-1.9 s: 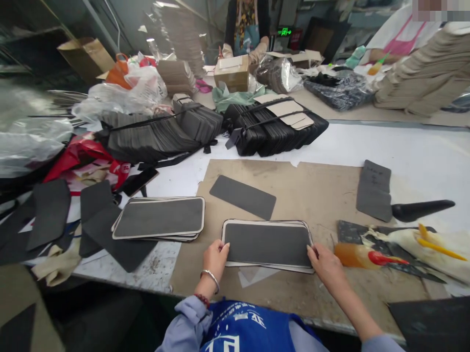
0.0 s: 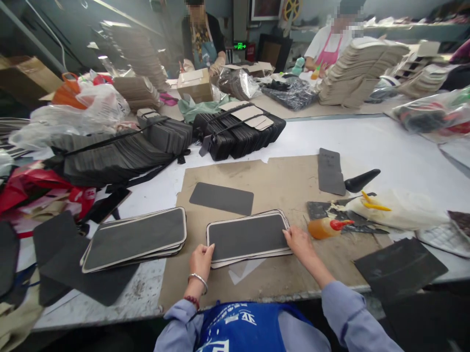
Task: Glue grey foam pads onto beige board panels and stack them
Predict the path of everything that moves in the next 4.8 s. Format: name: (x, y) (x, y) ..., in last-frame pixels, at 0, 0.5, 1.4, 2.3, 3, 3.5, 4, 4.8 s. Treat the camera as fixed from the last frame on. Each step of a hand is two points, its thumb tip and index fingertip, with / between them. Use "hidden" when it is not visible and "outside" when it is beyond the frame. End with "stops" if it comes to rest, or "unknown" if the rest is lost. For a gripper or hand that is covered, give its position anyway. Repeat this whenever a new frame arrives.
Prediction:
left hand: (214, 245)/(210, 255) (213, 245)/(208, 255) (210, 245)/(205, 257) (247, 244)/(246, 226) (223, 236)/(216, 220) (207, 240)/(206, 235) (215, 246)/(218, 254) (219, 261)/(217, 253)
right hand: (286, 231)/(288, 236) (285, 231)/(289, 237) (285, 233)/(288, 238) (275, 223)/(279, 216) (256, 226)/(258, 210) (270, 221)/(276, 207) (281, 229)/(284, 217) (280, 229)/(285, 219)

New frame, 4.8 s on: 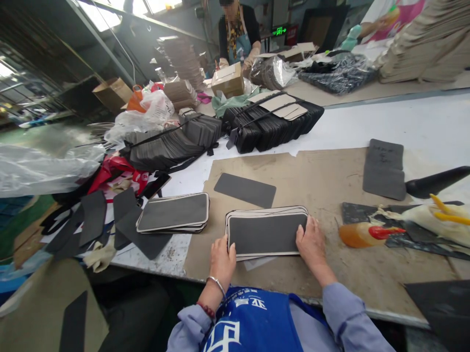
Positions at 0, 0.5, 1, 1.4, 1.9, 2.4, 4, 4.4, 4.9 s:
grey foam pad: (266, 235) (272, 231) (268, 231) (219, 226) (173, 211) stops
beige board panel: (266, 236) (272, 232) (268, 232) (219, 226) (173, 211) stops
beige board panel: hidden hidden hidden (288, 228) (288, 228) (272, 238) (271, 231) stops
amber glue bottle with red nozzle: (361, 235) (361, 235) (361, 235) (361, 235) (361, 235) (361, 235) hidden (285, 253) (274, 242)
left hand: (232, 244)/(232, 237) (239, 228)/(241, 229) (218, 223)/(221, 228) (170, 223)/(175, 228) (135, 215)/(133, 220) (223, 247)/(223, 250) (239, 247)/(236, 223) (283, 265)/(276, 239) (257, 252)/(255, 239)
right hand: (301, 227)/(309, 217) (275, 264)/(270, 251) (298, 229)/(288, 222) (244, 221)/(247, 223) (195, 202)/(202, 207) (300, 227)/(308, 224) unknown

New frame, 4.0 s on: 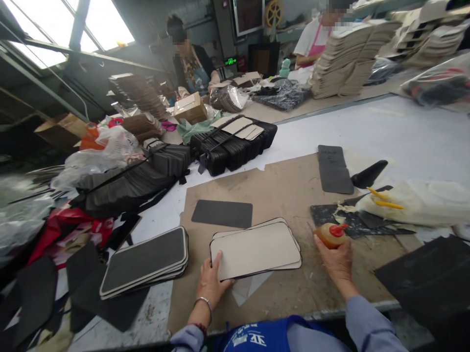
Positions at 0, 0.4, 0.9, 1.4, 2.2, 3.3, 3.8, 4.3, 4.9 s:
amber glue bottle with red nozzle: hidden (267, 279) (257, 268) (226, 259) (243, 255) (256, 273) (243, 294) (303, 275) (306, 262)
left hand: (226, 281)/(218, 254) (263, 298)/(256, 265) (240, 287)/(238, 270) (220, 283)/(224, 269) (219, 280)/(224, 270) (210, 281)/(214, 275) stops

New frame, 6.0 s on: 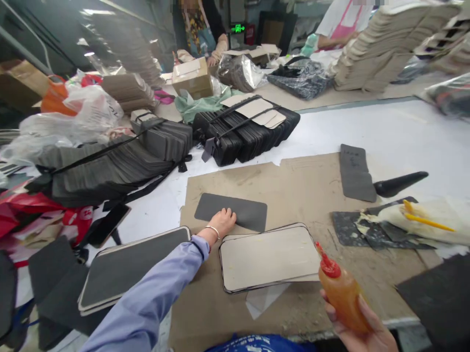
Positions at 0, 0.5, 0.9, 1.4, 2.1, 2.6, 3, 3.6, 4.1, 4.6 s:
grey foam pad: (231, 210) (257, 226) (270, 253) (274, 255) (277, 256) (278, 255) (279, 255) (275, 255) (273, 252) (269, 255)
amber glue bottle with red nozzle: (342, 296) (384, 317) (396, 320) (384, 298) (377, 267) (358, 249) (348, 245) stops
left hand: (230, 221)/(233, 219) (251, 235)/(252, 236) (274, 265)/(284, 258) (276, 271)/(286, 264) (279, 271)/(288, 264) (280, 272)/(290, 264) (279, 271)/(290, 263) (278, 271)/(288, 264) stops
right hand: (354, 297)/(342, 286) (400, 318)/(380, 300) (417, 325)/(392, 304) (399, 304)/(379, 288) (396, 286)/(363, 262) (353, 257)/(356, 239) (339, 249)/(350, 241) (328, 259)/(319, 251) (324, 258)/(315, 250) (319, 260)/(312, 251)

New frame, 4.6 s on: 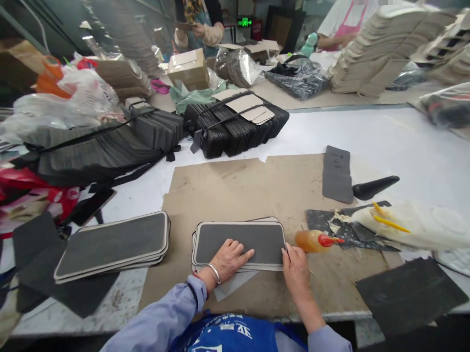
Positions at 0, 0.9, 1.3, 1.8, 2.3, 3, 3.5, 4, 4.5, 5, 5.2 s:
left hand: (245, 256)/(254, 251) (197, 249)/(196, 239) (199, 250)/(198, 247) (196, 245)/(195, 250) (196, 245)/(194, 250) (196, 245)/(193, 250) (196, 246)/(193, 250) (196, 246)/(194, 250) (195, 245)/(194, 244) (227, 247)/(224, 228) (224, 246)/(223, 227)
right hand: (285, 251)/(282, 243) (278, 254)/(281, 247) (279, 253)/(281, 247) (278, 254)/(281, 247) (277, 254)/(281, 246) (278, 252)/(280, 247) (279, 251)/(281, 247) (281, 253)/(287, 242) (251, 242)/(257, 224) (250, 241)/(255, 222) (258, 239)/(265, 220)

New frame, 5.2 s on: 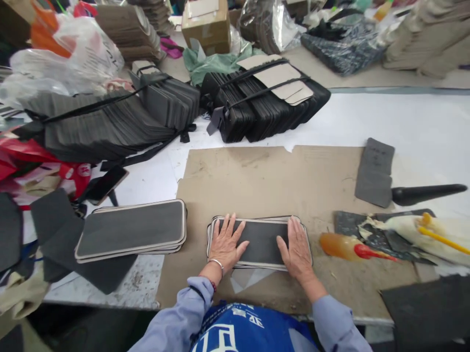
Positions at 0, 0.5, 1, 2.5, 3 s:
grey foam pad: (258, 242) (257, 241) (251, 241) (219, 230) (120, 232)
beige board panel: (258, 243) (257, 244) (251, 245) (219, 232) (121, 233)
left hand: (244, 241)/(243, 222) (213, 244)/(211, 231) (211, 249)/(212, 244) unknown
right hand: (282, 239)/(292, 220) (310, 255)/(305, 245) (295, 247)/(295, 248) (245, 241)/(249, 242) (188, 240)/(194, 241)

